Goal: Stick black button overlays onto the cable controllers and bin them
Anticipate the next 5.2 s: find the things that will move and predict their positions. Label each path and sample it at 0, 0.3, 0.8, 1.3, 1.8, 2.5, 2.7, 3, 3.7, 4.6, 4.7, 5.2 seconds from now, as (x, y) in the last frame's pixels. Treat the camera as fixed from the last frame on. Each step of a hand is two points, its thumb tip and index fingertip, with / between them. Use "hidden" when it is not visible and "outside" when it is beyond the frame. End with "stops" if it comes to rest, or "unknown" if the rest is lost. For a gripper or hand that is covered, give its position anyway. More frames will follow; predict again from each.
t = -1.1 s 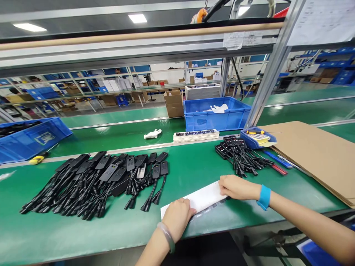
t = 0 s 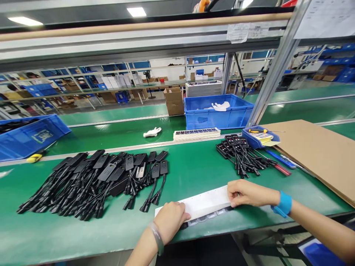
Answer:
white backing strip of overlays: (197, 205) (199, 203) (194, 203) (191, 206) (199, 201) (198, 200) (194, 192) (190, 186) (181, 143) stops
black button overlay: hidden hidden hidden hidden hidden hidden (231, 185) (223, 181) (207, 151) (198, 158) (198, 158) (204, 157)
black button overlay: hidden hidden hidden hidden hidden hidden (222, 187) (215, 182) (193, 143) stops
black button overlay: hidden hidden hidden hidden hidden hidden (213, 189) (206, 183) (188, 144) stops
black button overlay: hidden hidden hidden hidden hidden hidden (203, 192) (197, 185) (183, 144) stops
black button overlay: hidden hidden hidden hidden hidden hidden (193, 194) (188, 186) (179, 144) stops
black cable controller: (152, 157) (152, 157) (152, 157) (152, 157) (152, 157) (152, 157) (152, 157) (152, 157) hidden (148, 145) (139, 143) (190, 170)
left hand: (188, 213)/(183, 217) (184, 210)/(181, 214) (204, 204)/(203, 203) (214, 207)/(209, 204) (188, 210)/(183, 212) (167, 214)/(168, 200) (157, 204)/(152, 180) (154, 191)/(147, 176) (162, 160)/(157, 148) (150, 147)/(147, 144) (144, 141)/(142, 140) (197, 174)/(192, 166)
right hand: (229, 202)/(235, 204) (225, 191)/(231, 196) (226, 193)/(231, 196) (219, 199)/(224, 204) (229, 193)/(228, 195) (230, 187)/(234, 193) (229, 171)/(227, 173) (225, 172)/(225, 174) (215, 148)/(215, 148) (204, 154)/(204, 156) (204, 153)/(204, 155) (210, 151)/(209, 152)

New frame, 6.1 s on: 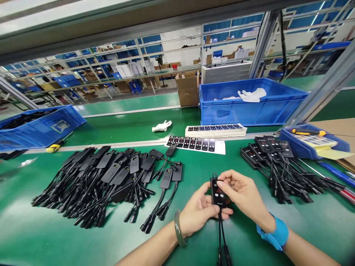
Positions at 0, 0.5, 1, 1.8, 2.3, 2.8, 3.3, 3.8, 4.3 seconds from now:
black button overlay: (219, 192) (220, 192) (211, 188) (223, 166) hidden hidden hidden (243, 161) (243, 161)
black button overlay: (212, 146) (212, 146) (212, 146) (212, 146) (212, 146) (220, 144) (227, 171) (219, 186) (218, 188)
black cable controller: (217, 193) (218, 193) (211, 189) (224, 168) hidden hidden hidden (243, 161) (243, 161)
black cable controller: (171, 150) (171, 150) (171, 150) (171, 150) (171, 150) (179, 156) (189, 165) (212, 186) (217, 189)
left hand: (226, 207)/(221, 185) (228, 207)/(220, 186) (209, 183)/(213, 182) (211, 185)/(209, 170) (199, 173)/(198, 159) (186, 151)/(184, 144) (198, 167)/(191, 162) (222, 196)/(210, 179) (226, 203)/(214, 182)
right hand: (217, 182)/(218, 183) (217, 181)/(219, 178) (209, 201)/(206, 174) (227, 176)/(221, 161) (215, 142)/(214, 143) (229, 142)/(228, 143) (234, 161)/(233, 165) (221, 175)/(224, 178) (217, 180)/(219, 180)

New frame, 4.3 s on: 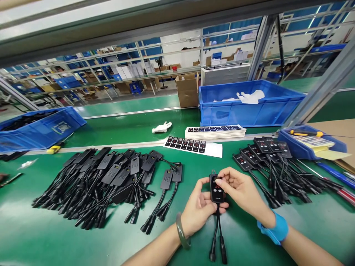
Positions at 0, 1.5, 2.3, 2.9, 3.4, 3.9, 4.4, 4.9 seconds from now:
black button overlay: (218, 188) (211, 185) (229, 158) hidden hidden hidden hidden hidden
black button overlay: (202, 147) (202, 147) (202, 147) (202, 147) (214, 157) (211, 176) (210, 180) (216, 176)
black cable controller: (216, 189) (211, 186) (230, 159) hidden hidden hidden hidden hidden
black cable controller: (156, 155) (156, 155) (156, 155) (156, 155) (156, 155) (160, 153) (165, 150) (171, 147)
left hand: (225, 203)/(213, 182) (208, 184)/(208, 179) (206, 178)/(208, 170) (193, 155)/(188, 150) (182, 163)/(177, 159) (163, 165)/(163, 154) (161, 159)/(155, 155) (169, 153)/(177, 156)
right hand: (217, 180)/(218, 181) (207, 204)/(206, 170) (235, 169)/(230, 153) (203, 143)/(202, 145) (222, 151)/(220, 150) (220, 169)/(217, 169) (217, 173)/(216, 171) (225, 169)/(222, 166)

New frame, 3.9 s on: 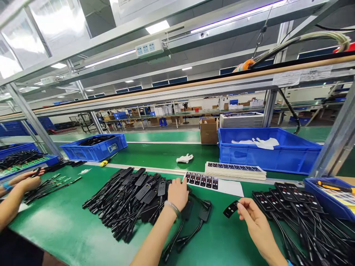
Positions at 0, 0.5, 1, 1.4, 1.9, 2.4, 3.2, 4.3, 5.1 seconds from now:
black button overlay: (231, 209) (230, 213) (236, 210) (237, 210) (232, 220) (232, 219) (233, 221) (226, 217) hidden
black cable controller: (183, 181) (188, 179) (194, 177) (220, 217) (232, 228) (233, 228) (233, 230) (226, 225) (259, 197)
left hand: (186, 192)/(186, 182) (184, 186)/(179, 182) (194, 181)/(200, 185) (227, 219)/(222, 216) (239, 242)/(231, 220) (239, 241)/(233, 221) (241, 237)/(233, 222) (225, 216)/(226, 213) (227, 221)/(224, 204)
right hand: (239, 205)/(237, 206) (237, 209)/(236, 209) (245, 205)/(242, 204) (241, 204)/(240, 204) (233, 214)/(232, 215) (234, 214)/(232, 214) (233, 214)/(232, 213) (228, 221)/(222, 203) (267, 202)/(259, 190)

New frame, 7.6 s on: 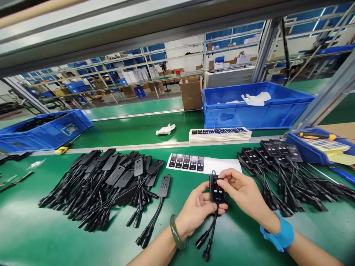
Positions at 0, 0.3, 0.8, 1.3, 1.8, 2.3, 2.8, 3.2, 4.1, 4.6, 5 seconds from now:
black button overlay: (218, 189) (218, 190) (220, 190) (217, 190) (208, 186) (211, 188) hidden hidden hidden hidden hidden
black button overlay: (200, 163) (200, 163) (200, 163) (200, 163) (200, 163) (200, 163) (200, 163) (200, 163) (216, 179) (213, 189) (213, 190)
black cable controller: (217, 190) (217, 191) (218, 192) (217, 191) (209, 186) (209, 186) (251, 151) hidden hidden hidden hidden
black cable controller: (164, 186) (164, 186) (164, 186) (164, 186) (164, 186) (164, 186) (164, 186) (164, 186) (194, 181) (212, 190) (213, 190)
left hand: (225, 205)/(218, 186) (226, 206)/(219, 187) (227, 203)/(221, 187) (223, 204)/(217, 189) (209, 182)/(210, 179) (212, 182)/(209, 179) (193, 183)/(193, 171) (194, 182)/(191, 171) (203, 183)/(198, 184) (220, 207)/(214, 187) (220, 208)/(214, 187)
right hand: (219, 181)/(219, 181) (218, 180)/(219, 181) (217, 179)/(219, 181) (216, 180)/(219, 172) (213, 184)/(206, 171) (212, 184)/(205, 171) (250, 154)/(243, 146) (201, 158)/(200, 160) (223, 173)/(223, 173) (215, 178)/(216, 180) (215, 178)/(216, 180)

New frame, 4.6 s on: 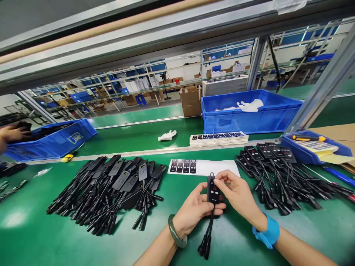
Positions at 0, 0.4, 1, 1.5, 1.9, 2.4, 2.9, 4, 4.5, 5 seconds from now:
black button overlay: (214, 191) (215, 191) (215, 191) (215, 191) (214, 191) (206, 187) (207, 188) (205, 189) (205, 185) hidden
black cable controller: (213, 191) (214, 191) (215, 191) (214, 192) (213, 192) (206, 189) (206, 189) (205, 190) (205, 186) (261, 148)
left hand: (221, 206)/(215, 188) (221, 206)/(215, 188) (220, 202)/(215, 188) (221, 202)/(215, 191) (214, 203)/(212, 192) (205, 183)/(208, 183) (207, 185)/(208, 183) (207, 184)/(207, 184) (204, 184)/(208, 180) (201, 190)/(199, 179)
right hand: (215, 179)/(216, 181) (215, 179)/(217, 181) (215, 180)/(217, 181) (215, 180)/(215, 181) (213, 182)/(214, 173) (208, 188)/(203, 174) (209, 186)/(203, 176) (208, 189)/(202, 174) (206, 195)/(203, 172) (256, 151)/(252, 146)

